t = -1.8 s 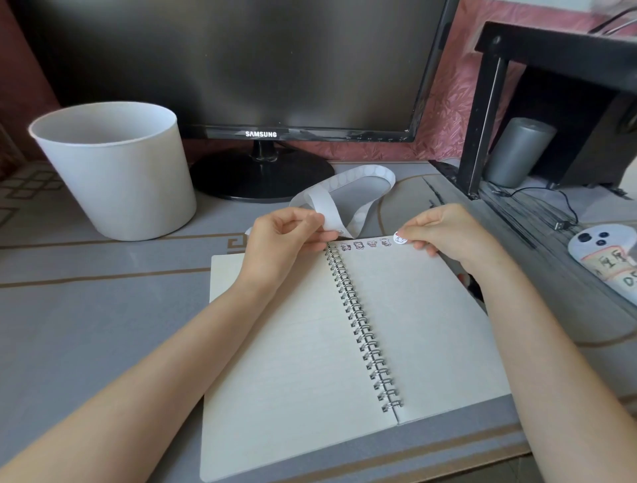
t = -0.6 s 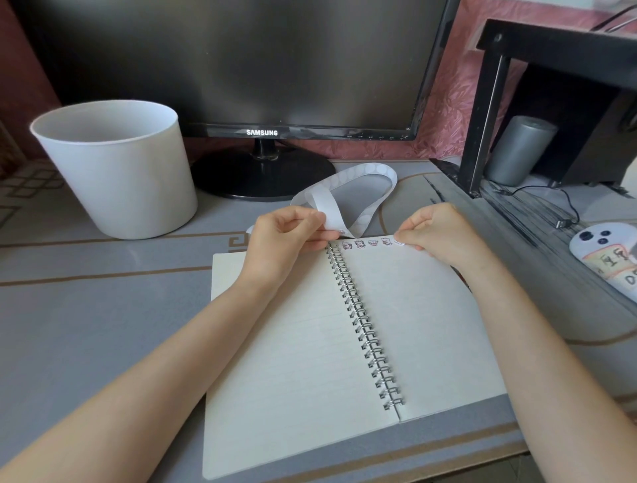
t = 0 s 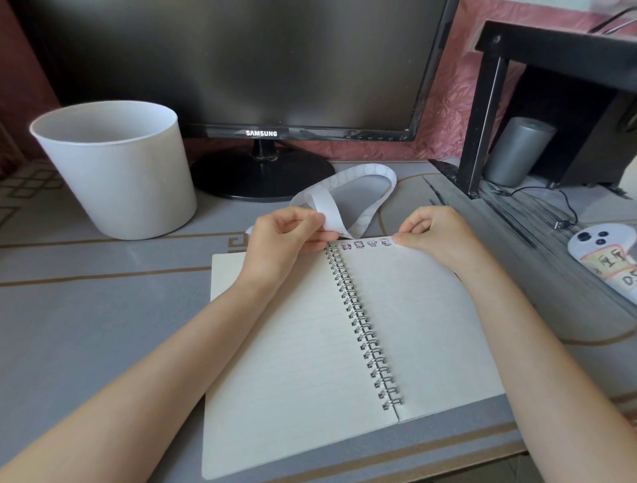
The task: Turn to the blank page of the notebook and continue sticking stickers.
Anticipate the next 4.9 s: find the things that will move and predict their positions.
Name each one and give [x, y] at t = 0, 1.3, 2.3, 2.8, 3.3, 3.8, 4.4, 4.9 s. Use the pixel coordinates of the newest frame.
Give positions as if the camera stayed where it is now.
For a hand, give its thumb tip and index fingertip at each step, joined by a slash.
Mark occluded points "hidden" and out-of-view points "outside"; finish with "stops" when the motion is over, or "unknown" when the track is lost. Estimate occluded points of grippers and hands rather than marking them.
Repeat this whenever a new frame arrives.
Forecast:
small round cartoon sticker: hidden hidden [339, 226] [337, 227] [335, 229] [400, 212] [412, 237] [412, 237]
right hand: [391, 238]/[398, 234] [399, 225]/[402, 221] [346, 223]/[344, 218] [341, 227]/[342, 221] [336, 231]/[340, 229] [401, 206]/[402, 206] [412, 232]/[411, 232] [411, 232]/[409, 233]

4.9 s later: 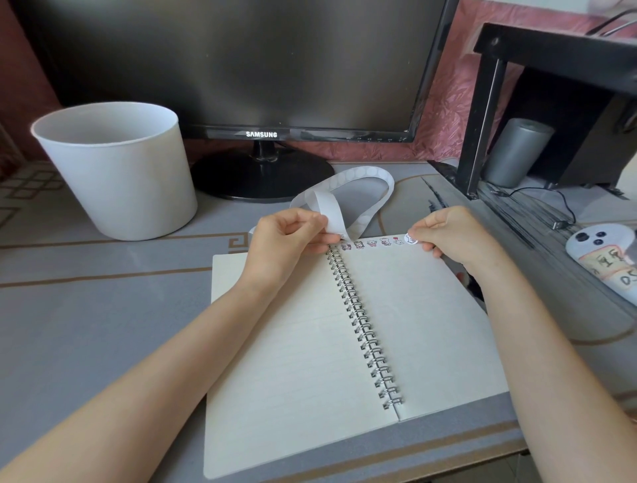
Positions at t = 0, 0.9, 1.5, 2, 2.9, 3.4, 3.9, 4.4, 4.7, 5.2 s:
right hand: [410, 232]/[409, 234] [409, 237]/[411, 238] [402, 238]/[411, 236] [426, 218]/[424, 229] [361, 213]/[365, 210] [343, 231]/[344, 222] [345, 219]/[342, 213] [342, 224]/[341, 220] [344, 224]/[343, 219] [340, 228]/[344, 228]

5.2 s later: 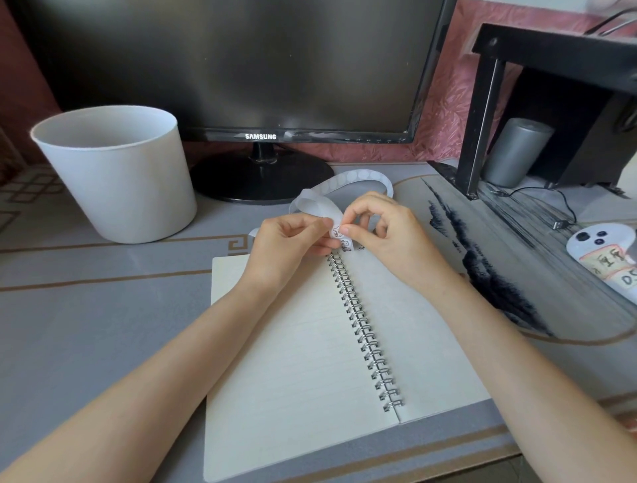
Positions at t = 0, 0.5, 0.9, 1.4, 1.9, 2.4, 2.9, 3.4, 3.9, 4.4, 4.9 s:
small round cartoon sticker: [338, 230] [348, 219] [428, 225] [427, 231] [424, 224] [352, 251] [351, 256] stops
right hand: [339, 229]/[343, 229] [350, 221]/[354, 221] [431, 221]/[427, 222] [427, 230]/[428, 230] [426, 221]/[422, 223] [352, 246]/[353, 248] [351, 251]/[353, 252] [350, 254]/[353, 255] [351, 252]/[352, 254] [350, 254]/[352, 255] [354, 251]/[361, 239]

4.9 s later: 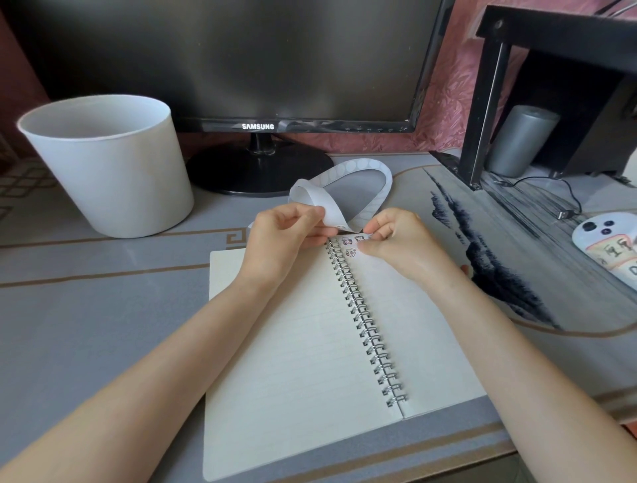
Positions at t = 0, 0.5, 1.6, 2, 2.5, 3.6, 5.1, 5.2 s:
small round cartoon sticker: hidden hidden [342, 219] [342, 221] [345, 214] [366, 248] stops
right hand: [355, 244]/[363, 231] [353, 238]/[361, 232] [344, 218]/[344, 211] [343, 219]/[344, 217] [350, 217]/[351, 215] [362, 242]/[367, 243] [372, 237]/[376, 230] [365, 235]/[376, 230]

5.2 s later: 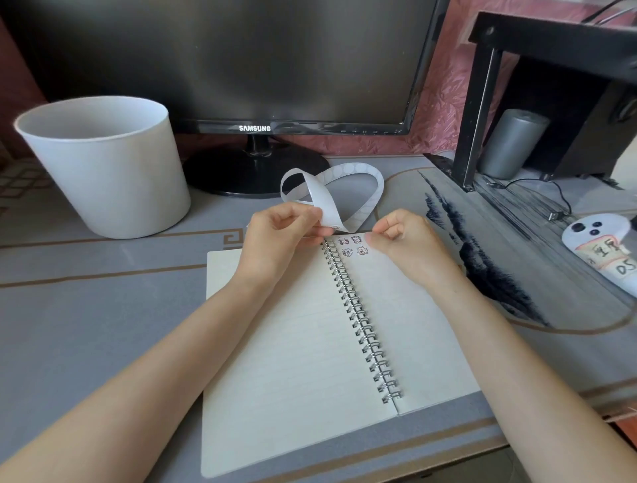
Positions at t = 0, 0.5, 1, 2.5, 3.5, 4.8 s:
small round cartoon sticker: hidden hidden [341, 221] [356, 217] [376, 246] [376, 248]
right hand: [361, 235]/[372, 231] [360, 212]/[360, 213] [345, 220]/[352, 212] [357, 217]/[362, 214] [372, 241]/[376, 242] [370, 243]/[380, 235]

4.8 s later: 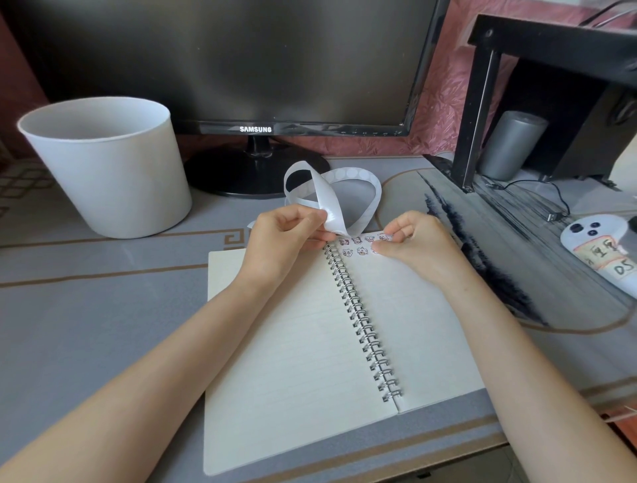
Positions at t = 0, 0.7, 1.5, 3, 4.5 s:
small round cartoon sticker: hidden hidden [343, 222] [350, 223] [390, 245]
left hand: [322, 214]/[326, 225] [323, 213]/[326, 225] [329, 206]/[339, 221] [324, 215]/[327, 226] [324, 214]/[327, 225]
right hand: [370, 244]/[380, 235] [381, 226]/[384, 225] [348, 220]/[349, 212] [353, 222]/[354, 222] [390, 241]/[390, 242]

